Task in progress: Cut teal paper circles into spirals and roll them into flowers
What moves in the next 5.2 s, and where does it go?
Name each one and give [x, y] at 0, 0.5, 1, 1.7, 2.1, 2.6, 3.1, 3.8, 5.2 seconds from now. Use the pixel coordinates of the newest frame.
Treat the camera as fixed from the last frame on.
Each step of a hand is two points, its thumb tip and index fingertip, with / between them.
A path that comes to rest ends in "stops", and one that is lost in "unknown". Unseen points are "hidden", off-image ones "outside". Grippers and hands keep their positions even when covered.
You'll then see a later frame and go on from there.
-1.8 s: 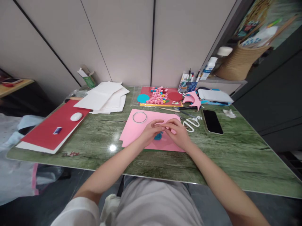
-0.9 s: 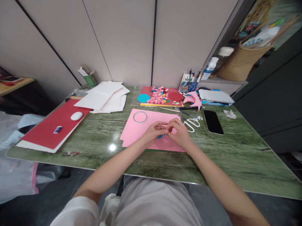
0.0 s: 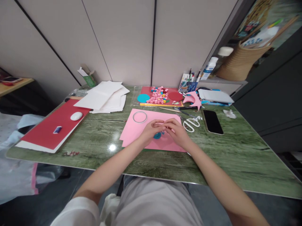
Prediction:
teal paper spiral: [158, 135] [159, 136] [157, 135] [167, 131] [165, 130] [163, 132] [162, 127] stops
left hand: [165, 129]/[164, 122] [168, 131]/[166, 124] [166, 132]/[166, 125] [168, 134]/[168, 125] [169, 136]/[169, 127] [167, 132]/[168, 123] [167, 133]/[167, 125] stops
right hand: [166, 128]/[161, 127] [166, 129]/[167, 130] [166, 132]/[163, 131] [167, 133]/[166, 132] [167, 134]/[168, 134] [166, 133]/[164, 130] [166, 133]/[162, 132] [168, 134]/[169, 133] [168, 133]/[168, 133]

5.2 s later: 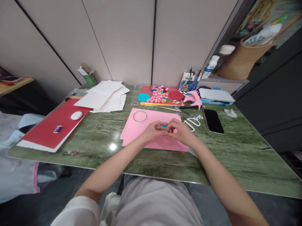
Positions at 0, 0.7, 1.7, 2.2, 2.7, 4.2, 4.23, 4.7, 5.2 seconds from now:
teal paper spiral: [165, 127] [167, 131] [165, 132] [165, 133] [165, 132] [165, 133] [165, 133] [165, 134] [160, 132]
left hand: [169, 133]/[168, 126] [167, 132]/[166, 123] [167, 132]/[166, 125] [166, 130]/[165, 123] [168, 132]/[167, 125] [168, 133]/[167, 125] [168, 133]/[168, 125] [167, 131]/[166, 124] [161, 123]/[160, 119]
right hand: [168, 133]/[168, 132] [168, 130]/[165, 128] [167, 132]/[162, 130] [167, 130]/[163, 128] [168, 132]/[168, 132] [166, 132]/[164, 131] [166, 132]/[164, 131] [167, 132]/[164, 129] [159, 134]/[161, 131]

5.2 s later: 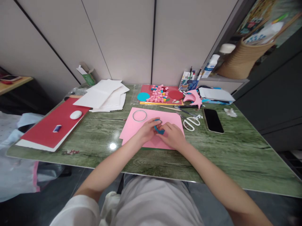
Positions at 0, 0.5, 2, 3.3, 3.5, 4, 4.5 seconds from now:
teal paper spiral: [159, 131] [160, 134] [164, 124] [167, 124] [168, 125] [164, 126] [164, 126]
left hand: [161, 122]/[160, 118] [159, 121]/[158, 117] [165, 126]/[163, 122] [167, 129]/[168, 121] [167, 130]/[168, 122] [164, 128]/[165, 121] [164, 127]/[164, 120]
right hand: [159, 134]/[160, 131] [163, 130]/[162, 131] [167, 123]/[166, 127] [170, 126]/[173, 130] [170, 125]/[172, 129] [169, 128]/[168, 126] [169, 127]/[168, 125]

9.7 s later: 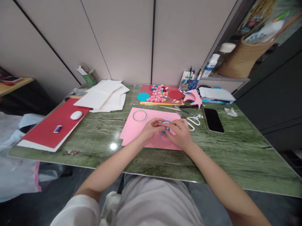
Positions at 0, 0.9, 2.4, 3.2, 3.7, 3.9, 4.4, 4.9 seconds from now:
left hand: [166, 129]/[165, 121] [166, 131]/[166, 122] [166, 131]/[166, 122] [168, 132]/[168, 129] stops

